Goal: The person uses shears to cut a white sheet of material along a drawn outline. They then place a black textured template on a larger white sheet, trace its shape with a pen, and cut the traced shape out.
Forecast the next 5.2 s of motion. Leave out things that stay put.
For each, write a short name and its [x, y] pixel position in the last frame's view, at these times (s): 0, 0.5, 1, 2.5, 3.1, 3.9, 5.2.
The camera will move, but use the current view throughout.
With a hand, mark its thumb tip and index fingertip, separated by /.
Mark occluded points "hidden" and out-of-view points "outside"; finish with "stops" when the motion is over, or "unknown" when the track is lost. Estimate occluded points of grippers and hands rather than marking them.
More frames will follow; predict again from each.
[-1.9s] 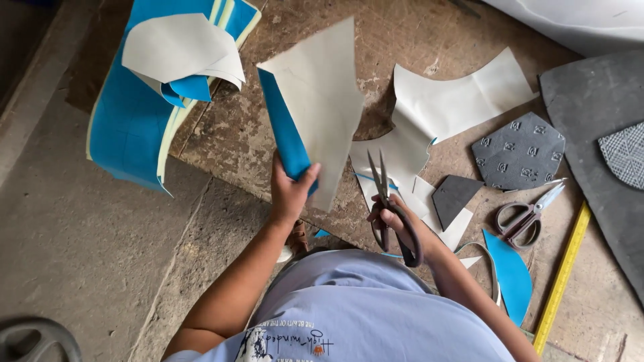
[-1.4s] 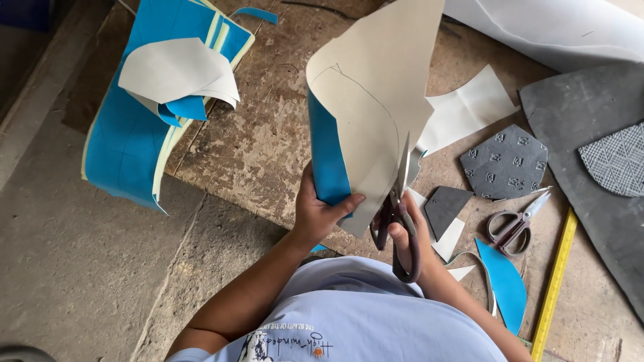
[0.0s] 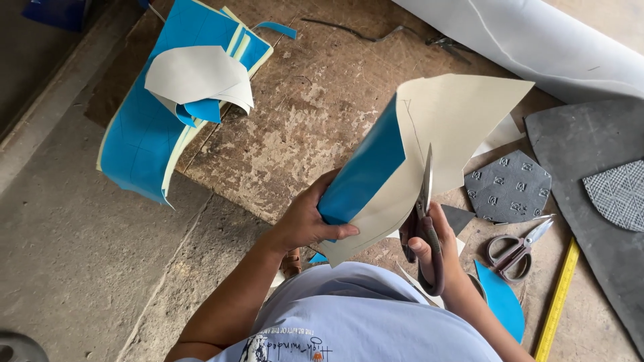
large dark-handled shears: [423, 216] [423, 212] [421, 211] [408, 226] [410, 228] [409, 226] [482, 151]
white and blue piece with drawn outline: [390, 176] [377, 193] [366, 206] [347, 185] [348, 194] [346, 224] [367, 160]
left hand: [353, 236]/[345, 169] [340, 245]/[340, 179] [330, 258]/[339, 190] [320, 192]/[324, 183] [322, 200]/[331, 186] [330, 224]/[344, 202] [346, 203]/[345, 181]
right hand: [410, 241]/[408, 214] [406, 236]/[412, 213] [404, 229]/[408, 210] [398, 258]/[393, 217] [404, 264]/[395, 223] [393, 254]/[396, 215] [451, 157]/[465, 143]

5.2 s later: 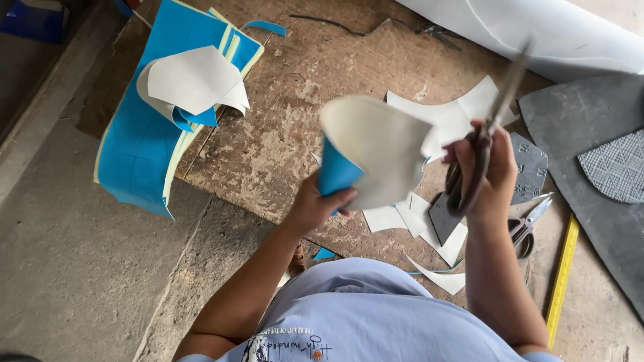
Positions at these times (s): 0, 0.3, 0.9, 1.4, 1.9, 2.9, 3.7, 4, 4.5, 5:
large dark-handled shears: [487, 133] [401, 207] [413, 209] [414, 210] [421, 209] [424, 216] [402, 216] [417, 211] [406, 209] [372, 196]
white and blue piece with drawn outline: [370, 151] [345, 133] [358, 138] [360, 142] [379, 161] [356, 186] [331, 142] [334, 140] [325, 136] [280, 114]
left hand: [353, 195]/[350, 174] [342, 178]/[338, 163] [343, 181]/[334, 168] [347, 187]/[336, 174] [353, 203]/[347, 183] [318, 213]/[322, 178] [348, 178]/[346, 152] [363, 193]/[355, 175] [345, 194]/[338, 165] [301, 181]/[300, 147]
right hand: [456, 141]/[469, 126] [389, 224]/[385, 201] [398, 226]/[394, 204] [401, 222]/[394, 213] [405, 211]/[401, 214] [408, 242]/[408, 211] [388, 240]/[391, 219] [397, 231]/[398, 218] [384, 224]/[388, 206] [342, 198]/[352, 205]

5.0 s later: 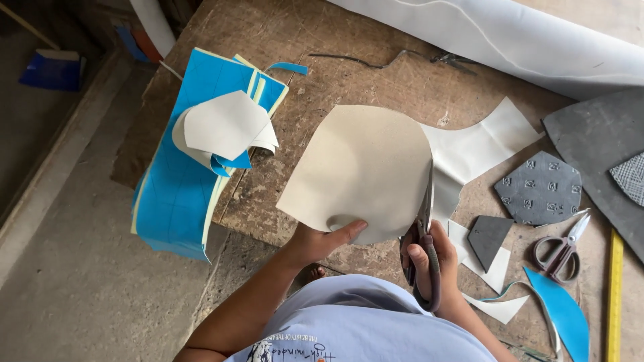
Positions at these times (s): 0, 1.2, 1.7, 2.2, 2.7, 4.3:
large dark-handled shears: [425, 233] [397, 233] [410, 234] stops
white and blue piece with drawn outline: [357, 173] [218, 125] stops
large white offcut with blue back: [473, 149] [473, 149] [473, 149] [472, 143] outside hidden
left hand: [362, 229]/[358, 194] [216, 159]/[191, 142] [404, 211]/[395, 181] [435, 179]/[433, 169] outside [372, 227]/[371, 214]
right hand: [412, 246]/[414, 249] [399, 249]/[408, 235] [549, 252]/[557, 250] outside outside unknown

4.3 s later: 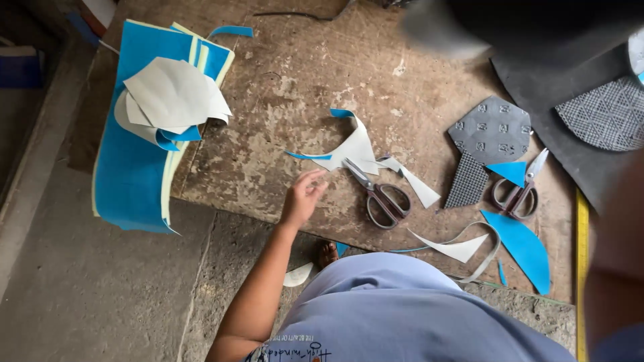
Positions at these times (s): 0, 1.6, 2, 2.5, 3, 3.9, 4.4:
smaller maroon-handled scissors: [527, 181] [527, 181] [527, 181] [527, 181] [527, 181] [527, 181] [541, 175]
large black sheet with white back: hidden [319, 87] [322, 82] [423, 44] [476, 23] [393, 114] [362, 90]
dark embossed polygon template: [490, 131] [490, 131] [490, 131] [490, 131] [490, 131] [576, 109] outside
dark foam sheet with star cutout: [584, 151] [584, 151] [584, 151] outside outside stops
crosshatched dark template: [604, 116] [604, 116] [604, 116] outside outside stops
black textured crescent template: [637, 52] [637, 52] [637, 52] outside outside stops
small curved white scrap: [352, 149] [538, 158] outside outside outside hidden hidden
left hand: [329, 186]/[328, 174] [359, 142]/[353, 149] [365, 131]/[356, 126] [437, 47]/[429, 43] outside [378, 170]/[375, 142] [268, 38]/[261, 44]

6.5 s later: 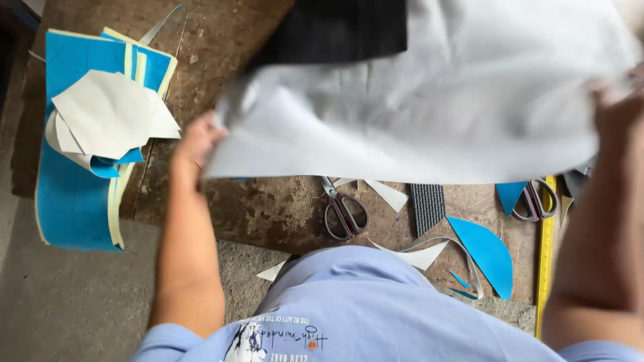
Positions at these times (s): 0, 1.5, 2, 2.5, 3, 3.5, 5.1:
large black sheet with white back: [413, 96] [403, 98] [391, 108] [392, 105] [370, 139] [365, 143] [380, 117]
slim pen: hidden [440, 171] [529, 133] [509, 143] [454, 220] [472, 251] hidden
left hand: [230, 133]/[225, 124] [261, 171]/[259, 182] [267, 206]/[262, 233] [232, 198]/[235, 216] [287, 133]/[278, 99] [223, 43]/[214, 33] [340, 236]/[327, 204]
right hand: [587, 72]/[639, 67] [427, 161]/[421, 173] [507, 132]/[501, 144] [486, 147]/[485, 161] [433, 227]/[434, 236] [456, 241]/[446, 252] unknown

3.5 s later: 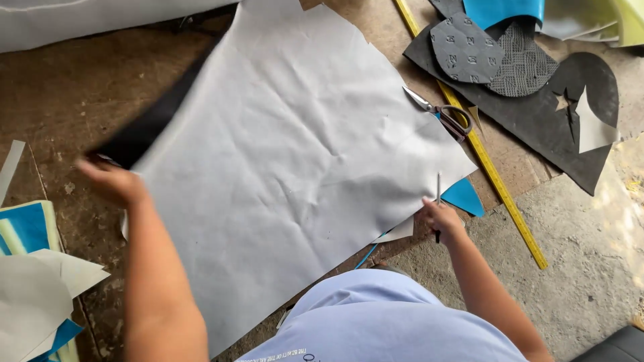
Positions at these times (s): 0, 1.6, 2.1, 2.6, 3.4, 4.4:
large black sheet with white back: [297, 166] [295, 136] [298, 149] [268, 184] [215, 257] [215, 257]
black textured crescent template: hidden hidden hidden [396, 89] [205, 243] [204, 264]
slim pen: [439, 201] hidden hidden hidden [280, 196] [278, 234]
left hand: [96, 162]/[78, 157] [329, 262]/[301, 242] [251, 313]/[232, 349] [201, 332]/[186, 341] [175, 305]/[161, 300] [170, 322]/[158, 315]

